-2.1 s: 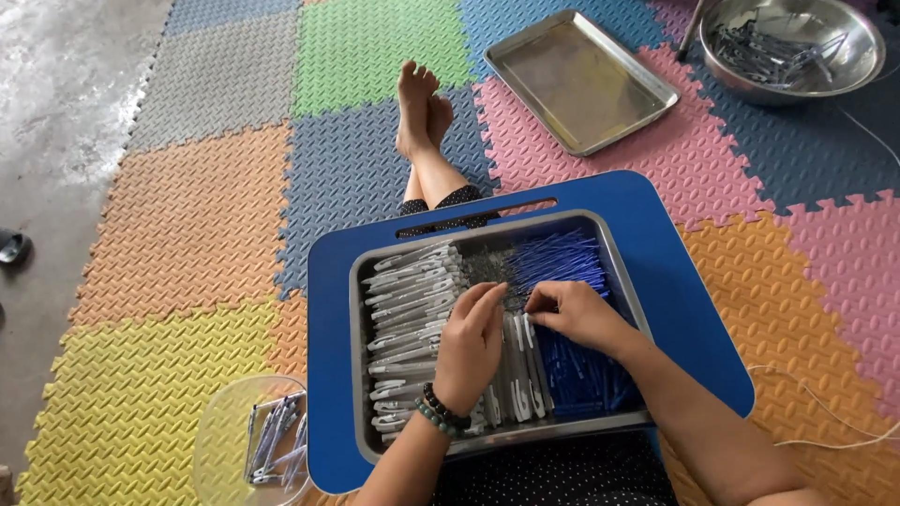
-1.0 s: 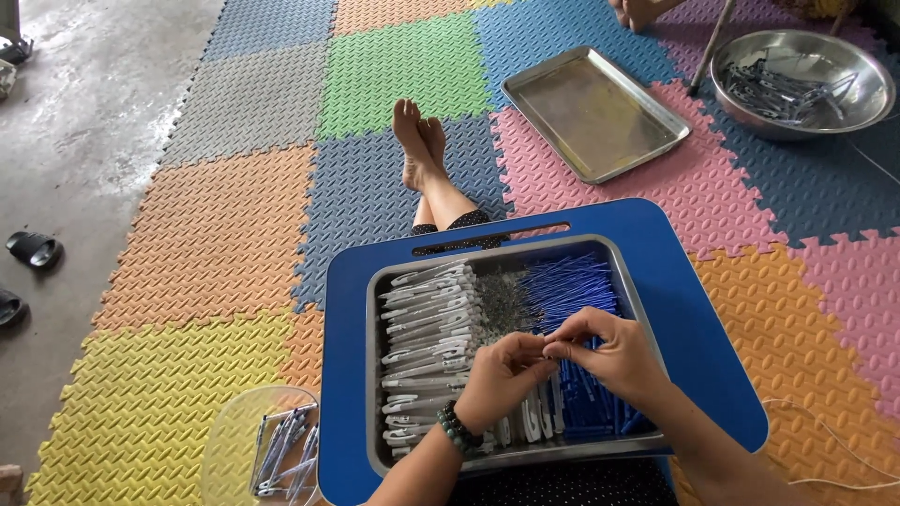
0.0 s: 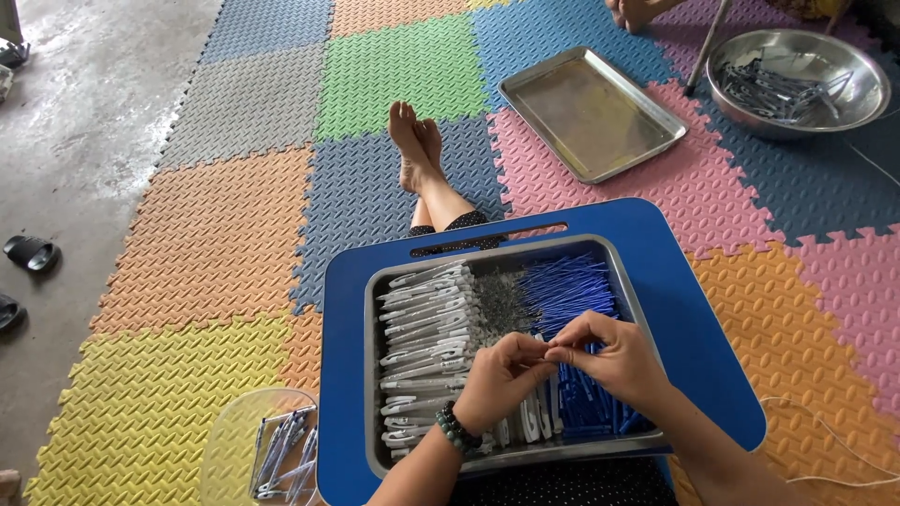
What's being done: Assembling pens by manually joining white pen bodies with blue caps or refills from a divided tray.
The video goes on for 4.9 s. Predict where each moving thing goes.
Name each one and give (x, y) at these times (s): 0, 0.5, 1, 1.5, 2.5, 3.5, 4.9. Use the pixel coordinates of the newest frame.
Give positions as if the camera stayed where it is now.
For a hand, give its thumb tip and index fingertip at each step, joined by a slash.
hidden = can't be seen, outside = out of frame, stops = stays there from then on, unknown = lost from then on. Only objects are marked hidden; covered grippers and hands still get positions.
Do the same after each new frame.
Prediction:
white and clear pen barrel: (544, 351) (543, 353) (519, 333) (522, 336) (518, 336) (527, 344) (535, 342)
thin blue ink refill: hidden hidden hidden hidden (604, 286) (548, 312) hidden
left hand: (552, 371)/(545, 357) (552, 370)/(544, 357) (523, 343)/(523, 317) (525, 346)/(525, 318) (513, 340)/(513, 314) (533, 359)/(532, 328) (537, 361)/(541, 331)
right hand: (552, 360)/(560, 350) (553, 360)/(553, 358) (605, 308)/(595, 294) (604, 311)/(600, 308) (611, 285)/(624, 269) (564, 301)/(567, 278) (565, 353)/(572, 347)

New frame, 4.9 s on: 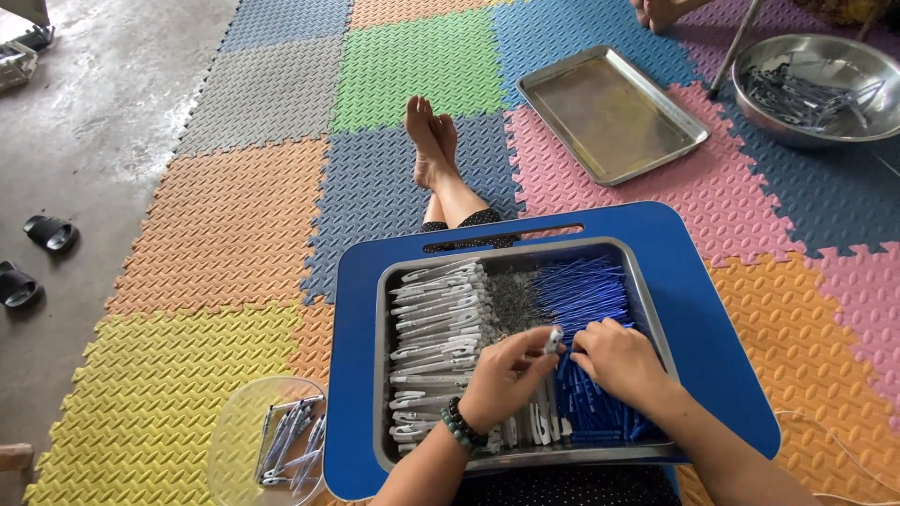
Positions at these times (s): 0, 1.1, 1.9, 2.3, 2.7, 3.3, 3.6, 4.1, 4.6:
white and clear pen barrel: (551, 343) (533, 326) (538, 334) (538, 330) (545, 322) (541, 320) (530, 313) (271, 406) hidden
blue pen plunger cap: hidden (569, 314) (557, 303) (548, 306) (558, 292) (553, 298) hidden hidden hidden
left hand: (553, 362)/(558, 332) (534, 342)/(533, 315) (541, 355)/(542, 321) (539, 353)/(541, 323) (535, 351)/(543, 330) (531, 351)/(540, 333) (525, 346)/(533, 318) (270, 420)/(265, 411) (451, 357)/(459, 326)
right hand: (578, 355)/(585, 350) (573, 317)/(571, 307) (561, 303)/(559, 282) (550, 310)/(543, 298) (567, 284)/(554, 280) (555, 297)/(553, 307) (561, 288)/(544, 282) (538, 321)/(538, 315) (537, 329)/(534, 317)

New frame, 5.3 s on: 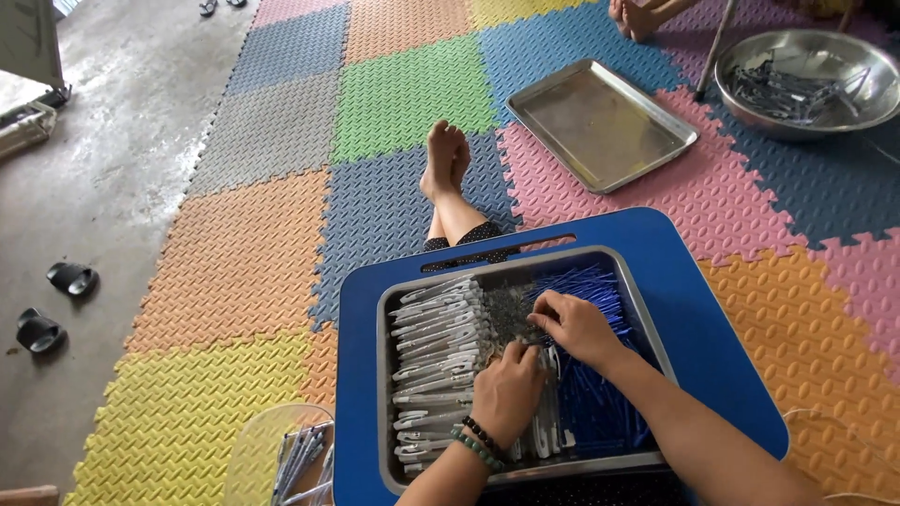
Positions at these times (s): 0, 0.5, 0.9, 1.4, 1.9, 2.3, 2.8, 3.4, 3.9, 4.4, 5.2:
white and clear pen barrel: hidden hidden (514, 345) (492, 329) (493, 328) (535, 329) (545, 341) (497, 322) (483, 331) (459, 326) (539, 355)
thin blue ink refill: hidden hidden hidden hidden hidden hidden hidden hidden (590, 311) (607, 293) (570, 303)
left hand: (541, 373)/(533, 350) (531, 369)/(527, 350) (512, 345)/(515, 327) (437, 323)/(439, 322) (444, 323)/(446, 322) (493, 348)/(480, 348) (536, 380)/(545, 360) (500, 348)/(497, 316) (474, 334)/(474, 308) (458, 333)/(449, 314) (536, 373)/(540, 352)
right hand: (535, 320)/(541, 317) (531, 319)/(525, 309) (536, 303)/(534, 294) (543, 324)/(552, 318) (536, 327)/(543, 327) (574, 297)/(582, 292) (556, 313)/(552, 297) (585, 324)/(586, 321) (584, 313)/(588, 305) (601, 300)/(613, 278) (584, 292)/(596, 271)

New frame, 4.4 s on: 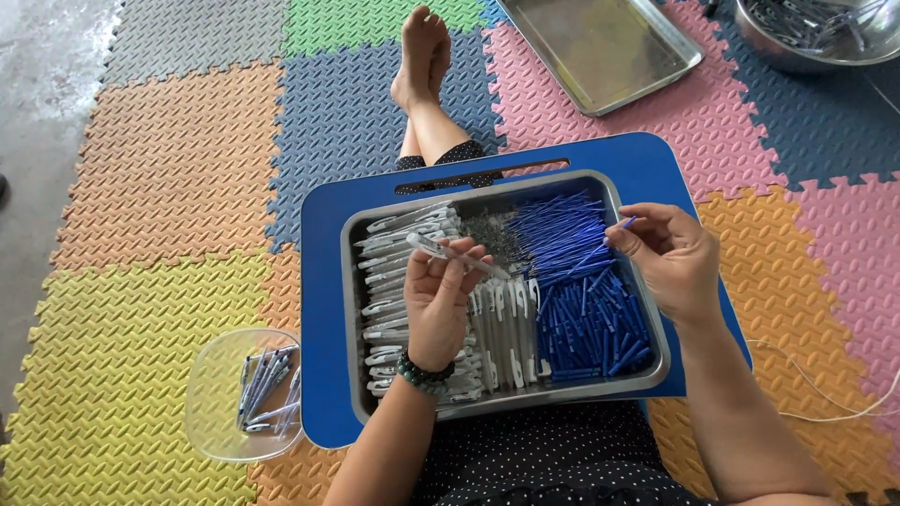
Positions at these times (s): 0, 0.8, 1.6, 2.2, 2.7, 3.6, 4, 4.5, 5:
white and clear pen barrel: (454, 256) (541, 290) stops
thin blue ink refill: (617, 229) (586, 236) hidden hidden hidden hidden hidden hidden hidden
left hand: (453, 264)/(443, 243) (533, 309)/(538, 288) (525, 305)/(532, 279) (519, 304)/(526, 280) (524, 309)/(530, 285) (521, 305)/(526, 286) (519, 305)/(523, 288) stops
right hand: (610, 236)/(626, 214) (603, 225)/(621, 202) (589, 269)/(589, 268) (569, 261)/(555, 256) (565, 259)/(568, 235) (555, 252)/(547, 254) (551, 254)/(544, 258) (548, 255)/(546, 267) (556, 261)/(543, 262)

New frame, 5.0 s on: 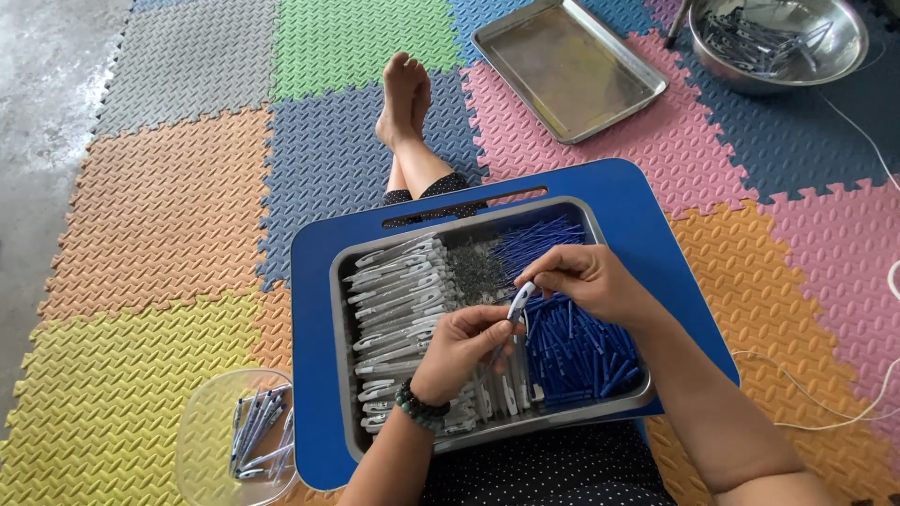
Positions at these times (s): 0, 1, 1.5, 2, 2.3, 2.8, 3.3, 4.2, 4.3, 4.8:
white and clear pen barrel: (519, 302) (512, 298) (206, 399) (231, 481) stops
left hand: (505, 324)/(511, 312) (506, 319)/(508, 305) (213, 418)/(202, 416) (396, 345)/(399, 306) (532, 333)/(510, 316) (526, 335)/(510, 316) (505, 303)/(504, 281) (509, 304)/(504, 285) (510, 304)/(504, 285) (508, 302)/(505, 275)
right hand: (538, 277)/(525, 278) (528, 260)/(534, 287) (513, 264)/(495, 261) (503, 276)/(508, 267) (508, 275)/(508, 270) (519, 270)/(514, 262) (523, 256)/(515, 248) (511, 289)/(508, 276) (511, 291)/(507, 278) (550, 274)/(541, 264)

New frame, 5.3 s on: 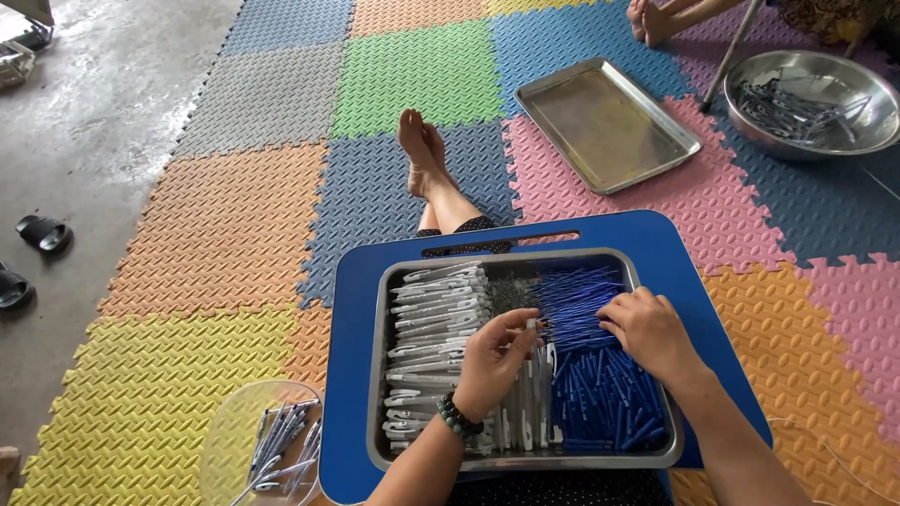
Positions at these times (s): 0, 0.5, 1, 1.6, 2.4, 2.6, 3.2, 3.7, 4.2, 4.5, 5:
white and clear pen barrel: (533, 329) (533, 329) (530, 333) (542, 349) (524, 342) (524, 339) (525, 334) (532, 338) (529, 334) (532, 337) (534, 341)
thin blue ink refill: hidden hidden (585, 305) (567, 315) hidden hidden hidden hidden hidden hidden hidden
blue pen plunger cap: hidden hidden hidden hidden hidden hidden (566, 316) (547, 335) (553, 302) (547, 302) (543, 309)
left hand: (530, 331)/(534, 309) (529, 332)/(535, 312) (526, 335)/(525, 305) (536, 349)/(543, 323) (521, 333)/(526, 309) (520, 332)/(525, 308) (525, 337)/(526, 308) (534, 344)/(534, 314) (526, 338)/(531, 316) (527, 342)/(532, 322) (530, 344)/(535, 327)
right hand: (601, 325)/(603, 318) (602, 325)/(603, 319) (605, 301)/(599, 302) (600, 289)/(577, 292) (581, 382)/(580, 387) (588, 395)/(582, 393) (572, 335)/(557, 313) (552, 350)/(550, 338) (556, 305)/(561, 277) (550, 305)/(553, 278) (549, 305)/(542, 287)

